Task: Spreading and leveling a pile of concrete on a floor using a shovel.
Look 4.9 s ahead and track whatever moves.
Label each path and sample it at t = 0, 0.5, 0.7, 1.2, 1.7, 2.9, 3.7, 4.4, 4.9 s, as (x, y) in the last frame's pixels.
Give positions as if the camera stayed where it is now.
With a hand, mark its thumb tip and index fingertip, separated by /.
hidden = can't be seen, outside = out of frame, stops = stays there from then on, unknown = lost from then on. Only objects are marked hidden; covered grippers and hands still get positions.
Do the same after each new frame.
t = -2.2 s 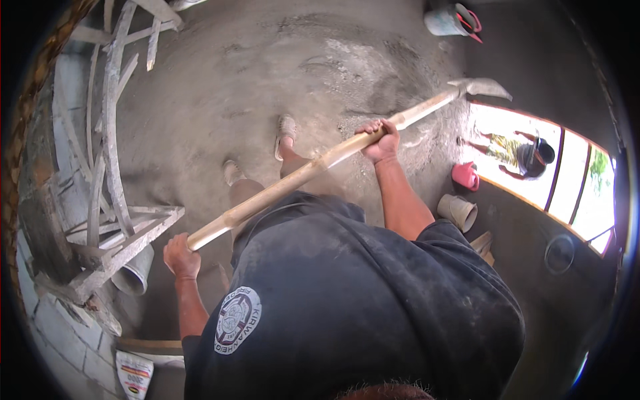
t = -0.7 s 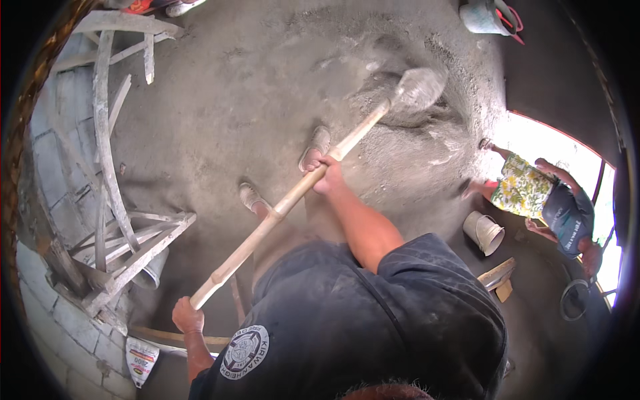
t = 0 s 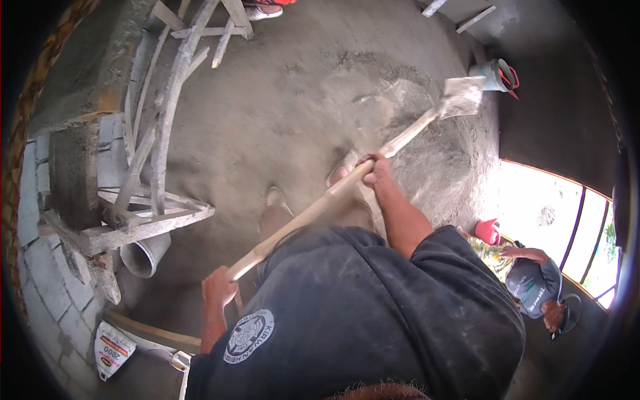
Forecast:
long wooden-handled shovel: (355, 175) (343, 133) (376, 108) (408, 23) (425, 2) outside (442, 25) outside outside
left hand: (231, 283)/(228, 276) (161, 280)/(157, 274) (173, 163)/(179, 154) outside outside unknown
right hand: (370, 152)/(370, 157) (342, 124)/(342, 128) (377, 108)/(377, 111) (427, 79)/(426, 81) (431, 61)/(430, 61) outside (454, 53)/(452, 52) outside outside

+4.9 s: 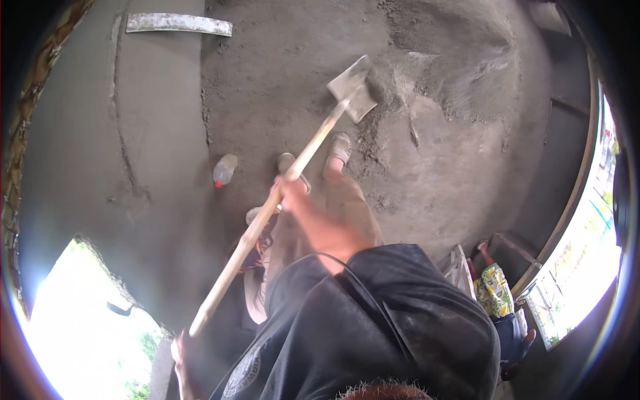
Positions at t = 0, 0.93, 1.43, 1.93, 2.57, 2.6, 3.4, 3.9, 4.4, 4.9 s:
long wooden-handled shovel: (282, 188) (391, 170) (274, 215) (290, 214) (381, 180) (390, 174) (318, 188) (323, 179) (387, 156) (365, 199)
left hand: (194, 344)/(189, 338) (246, 272)/(239, 262) (185, 360)/(180, 357) (204, 348)/(200, 345) (272, 310)/(270, 305) (275, 305)/(273, 299) (232, 329)/(226, 323) (241, 342)/(236, 337) (262, 302)/(258, 292) (236, 310)/(232, 303)
right hand: (279, 178)/(278, 181) (465, 101)/(458, 107) (270, 201)/(274, 203) (300, 187)/(299, 189) (396, 143)/(397, 146) (405, 135)/(405, 139) (317, 166)/(317, 170) (321, 161)/(321, 163) (392, 128)/(393, 136) (406, 137)/(412, 132)

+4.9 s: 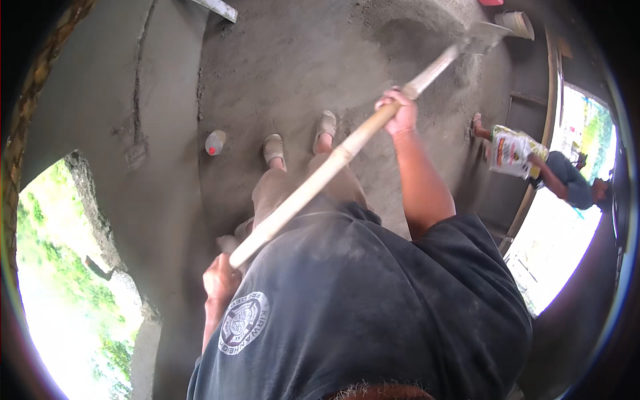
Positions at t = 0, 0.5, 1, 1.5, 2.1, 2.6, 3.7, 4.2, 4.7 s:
long wooden-handled shovel: (365, 132) (261, 206) (329, 173) (386, 147) (414, 131) (376, 130) (583, 200) (595, 170) (600, 126)
left hand: (234, 269)/(230, 260) (170, 380)/(165, 379) (240, 304)/(230, 303) (285, 286)/(275, 278) (281, 268)/(281, 250) (232, 250)/(242, 206) unknown
right hand: (391, 93)/(395, 91) (242, 212)/(245, 214) (329, 154)/(328, 157) (382, 136)/(382, 139) (418, 114)/(425, 118) (373, 114)/(375, 115) (441, 186)/(438, 182) (405, 211)/(406, 211) (443, 173)/(441, 170)

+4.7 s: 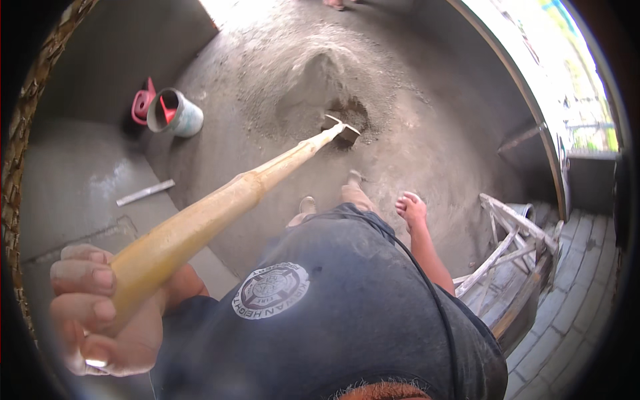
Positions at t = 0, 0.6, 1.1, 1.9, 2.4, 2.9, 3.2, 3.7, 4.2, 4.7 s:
long wooden-handled shovel: (255, 183) (296, 212) (299, 239) (315, 216) (354, 203) (347, 237) (351, 254) (380, 259) (421, 219) (457, 184)
left hand: (92, 355)/(71, 322) outside outside outside (352, 364)/(349, 358) (346, 393)/(343, 382) outside/(357, 397) outside (525, 396)/(520, 396) (551, 338)/(550, 339)
right hand: (403, 199)/(404, 193) (327, 138)/(324, 145) (329, 151)/(331, 150) (314, 112)/(314, 112) (329, 113)/(329, 112) (326, 138)/(325, 136) (331, 151)/(330, 150) (345, 168)/(343, 167) (367, 175)/(365, 174) (388, 136)/(388, 139)

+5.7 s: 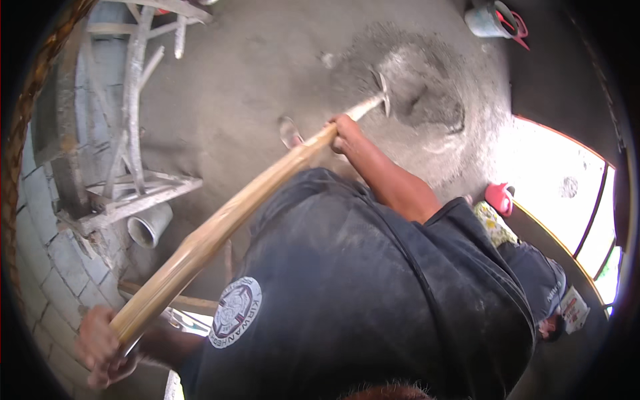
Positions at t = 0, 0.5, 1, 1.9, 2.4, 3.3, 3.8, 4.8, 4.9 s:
long wooden-handled shovel: (270, 180) (341, 227) (296, 251) (277, 193) (295, 106) outside outside hidden outside
left hand: (96, 371)/(104, 369) outside (184, 391)/(189, 377) (52, 349)/(43, 332) (31, 108)/(52, 121) unknown
right hand: (330, 119)/(329, 121) (374, 161)/(368, 164) (356, 161)/(354, 162) (351, 141)/(350, 141) (368, 109)/(368, 110) (394, 39)/(395, 41) (389, 35)/(388, 36) (444, 18)/(444, 19) (443, 31)/(443, 31)

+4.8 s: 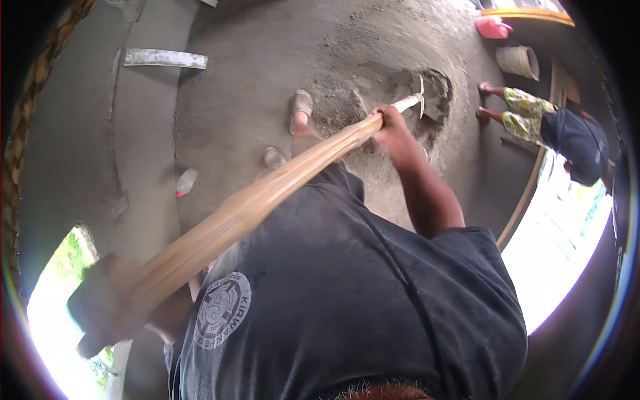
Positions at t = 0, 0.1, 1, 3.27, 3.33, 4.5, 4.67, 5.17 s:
long wooden-handled shovel: (290, 178) (305, 160) (210, 11) outside outside hidden hidden hidden
left hand: (93, 345)/(107, 331) (111, 302)/(143, 276) unknown
right hand: (376, 110)/(377, 109) (380, 102)/(380, 102) (323, 54)/(326, 58) (426, 1)/(424, 1) (425, 3)/(423, 3) (481, 7)/(475, 7) (500, 11)/(496, 9) (475, 32)/(469, 31)

